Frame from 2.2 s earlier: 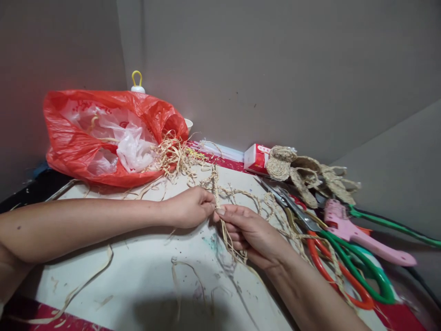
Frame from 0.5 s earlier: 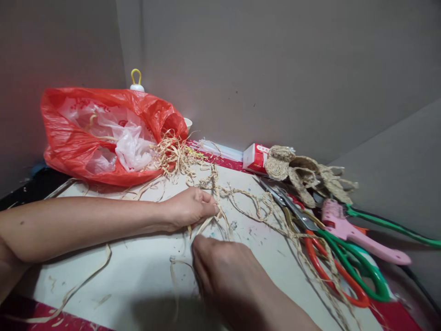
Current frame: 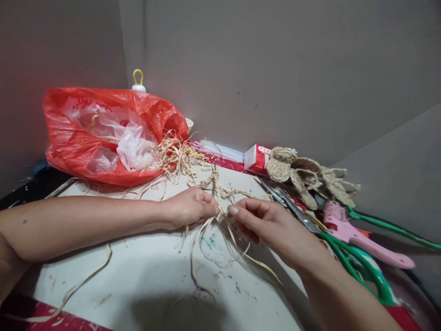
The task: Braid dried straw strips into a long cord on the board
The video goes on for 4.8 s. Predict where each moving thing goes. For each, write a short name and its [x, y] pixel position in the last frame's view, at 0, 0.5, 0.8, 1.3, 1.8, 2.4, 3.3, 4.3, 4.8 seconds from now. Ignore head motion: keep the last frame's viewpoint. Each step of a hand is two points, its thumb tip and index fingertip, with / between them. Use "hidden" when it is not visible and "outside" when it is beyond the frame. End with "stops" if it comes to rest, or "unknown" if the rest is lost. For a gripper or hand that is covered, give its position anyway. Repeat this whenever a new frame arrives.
left hand: [226, 213]/[214, 216] [224, 214]/[214, 217] [224, 212]/[213, 217] [224, 212]/[213, 217] [226, 210]/[214, 215] [226, 214]/[218, 218] [214, 225]/[216, 229] [223, 211]/[216, 223] [193, 193]/[190, 199]
right hand: [227, 209]/[237, 223] [225, 219]/[238, 236] [216, 220]/[228, 237] [222, 217]/[232, 233] [226, 206]/[233, 220] [220, 209]/[227, 227] [211, 210]/[229, 230] [216, 214]/[221, 226] [219, 217]/[222, 230]

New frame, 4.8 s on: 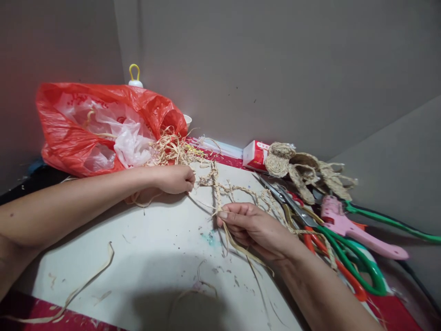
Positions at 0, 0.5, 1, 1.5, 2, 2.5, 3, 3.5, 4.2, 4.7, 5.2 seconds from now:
left hand: [192, 190]/[189, 195] [219, 217]/[220, 219] [212, 211]/[215, 220] [218, 208]/[211, 214] [223, 212]/[215, 215] [223, 209]/[216, 219] [226, 207]/[217, 216] [233, 204]/[221, 214] [223, 207]/[218, 217] [211, 218]/[217, 226] [207, 224]/[210, 227]
right hand: [218, 212]/[221, 226] [216, 212]/[223, 225] [214, 215]/[218, 225] [214, 213]/[220, 225] [218, 215]/[222, 228] [215, 208]/[215, 223] [216, 225]/[213, 227] [250, 188]/[248, 210] [220, 205]/[235, 224] [210, 209]/[218, 227] [206, 210]/[223, 230]

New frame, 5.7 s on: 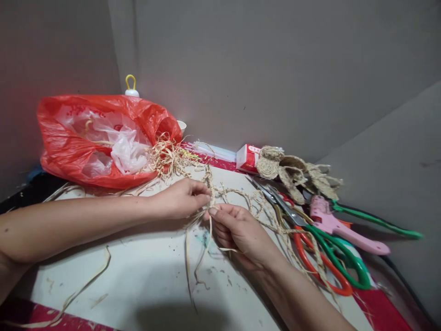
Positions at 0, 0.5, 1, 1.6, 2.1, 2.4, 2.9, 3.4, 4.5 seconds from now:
braided straw cord: [211, 197] [213, 198] [217, 204] [216, 204] [212, 207] [210, 205] [205, 206] [205, 206] [209, 202]
long straw strip: [81, 290] [81, 290] [81, 290] [81, 290] [81, 290] [81, 290] [81, 290] [40, 318] hidden
thin curled straw scrap: hidden hidden outside outside outside outside [130, 199] hidden hidden
left hand: [210, 200]/[213, 203] [207, 210]/[207, 220] [193, 206]/[191, 202] [183, 322]/outside outside outside [128, 187]/[132, 190] [82, 238]/[73, 238] [157, 151]/[163, 152]
right hand: [208, 208]/[211, 219] [211, 213]/[217, 223] [214, 218]/[219, 225] [211, 220]/[219, 229] [209, 221]/[215, 231] [208, 223]/[214, 232] [206, 220]/[210, 231] [204, 220]/[208, 232] [205, 217]/[209, 227]

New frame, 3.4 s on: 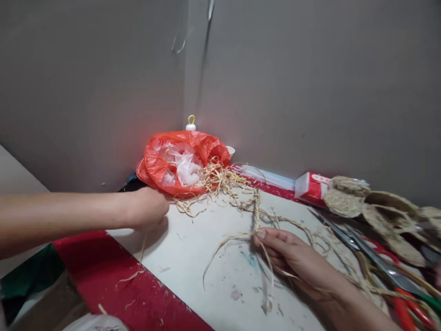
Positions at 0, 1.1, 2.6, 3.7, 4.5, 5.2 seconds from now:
braided straw cord: [256, 221] [260, 218] [263, 218] [265, 218] stops
red plastic bag: [181, 163] [181, 163] [180, 164] [173, 158] [183, 159] [183, 159]
left hand: [162, 219]/[156, 217] [213, 169]/[217, 170] [195, 143]/[188, 147] [210, 160]/[210, 157] [231, 166]/[228, 161] [234, 141]/[231, 138]

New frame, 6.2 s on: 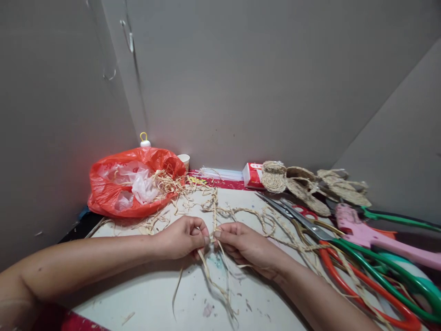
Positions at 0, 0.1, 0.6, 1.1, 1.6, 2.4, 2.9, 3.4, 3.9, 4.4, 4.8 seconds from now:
thick straw strip: [207, 269] [206, 268] [211, 264] [213, 267] [188, 227] [185, 269] [195, 260] [198, 266] [197, 269] [207, 269] [212, 260]
left hand: [217, 241]/[207, 242] [215, 240]/[206, 239] [212, 237]/[205, 236] [215, 240]/[208, 238] [172, 215]/[181, 216] [213, 244]/[210, 248] [207, 223]/[205, 227] [207, 228]/[206, 227] [213, 234]/[209, 233] [213, 234]/[210, 235] [215, 229]/[212, 228]
right hand: [211, 233]/[226, 244] [210, 233]/[225, 244] [208, 234]/[217, 245] [209, 235]/[216, 247] [210, 235]/[215, 249] [210, 235]/[221, 246] [211, 232]/[215, 246] [209, 234]/[214, 246] [209, 234]/[221, 247] [210, 231]/[226, 247] [210, 231]/[216, 244]

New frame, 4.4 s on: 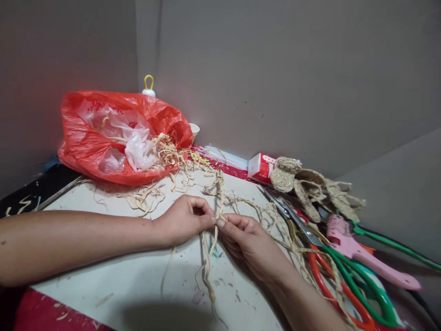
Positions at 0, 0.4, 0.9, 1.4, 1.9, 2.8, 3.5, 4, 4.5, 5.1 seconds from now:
thick straw strip: [205, 257] [215, 251] [213, 251] [222, 250] [224, 249] hidden hidden hidden hidden hidden
left hand: [220, 222]/[214, 222] [228, 219]/[218, 215] [222, 223]/[216, 218] [222, 225]/[214, 218] [221, 223]/[213, 218] [220, 227]/[214, 232] [219, 224]/[212, 233] [222, 225]/[214, 233] [223, 221]/[214, 233] [225, 225]/[214, 234]
right hand: [216, 218]/[229, 237] [219, 219]/[220, 233] [217, 221]/[217, 233] [215, 222]/[211, 232] [211, 226]/[218, 237] [215, 229]/[220, 243] [213, 230]/[219, 251] [211, 232]/[211, 249] [205, 296]/[216, 312] [215, 218]/[222, 238]

